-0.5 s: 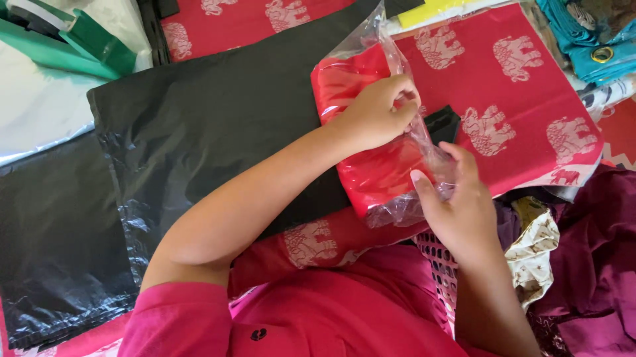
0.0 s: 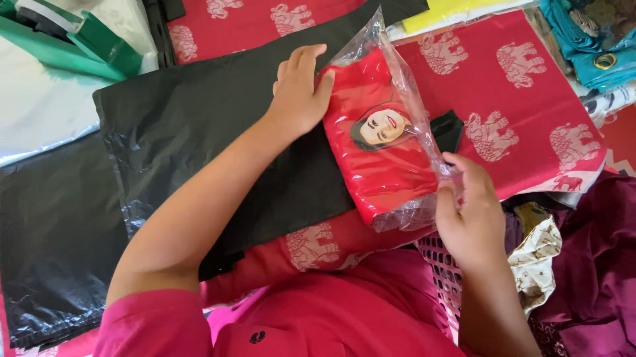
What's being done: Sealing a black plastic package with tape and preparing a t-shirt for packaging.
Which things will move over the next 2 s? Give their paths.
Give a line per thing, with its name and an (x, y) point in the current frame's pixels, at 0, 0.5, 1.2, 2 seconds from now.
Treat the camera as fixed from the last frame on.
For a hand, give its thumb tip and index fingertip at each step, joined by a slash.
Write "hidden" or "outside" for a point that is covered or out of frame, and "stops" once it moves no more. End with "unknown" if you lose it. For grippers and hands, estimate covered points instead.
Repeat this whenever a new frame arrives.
red t-shirt in clear plastic bag: (383, 134) (371, 150) (339, 201) (332, 216)
left hand: (330, 80)/(324, 50) (305, 103)/(301, 107) (259, 222)/(266, 201) (261, 230)/(281, 209)
right hand: (443, 190)/(448, 158) (427, 198)/(468, 147) (401, 252)/(413, 209) (388, 260)/(371, 240)

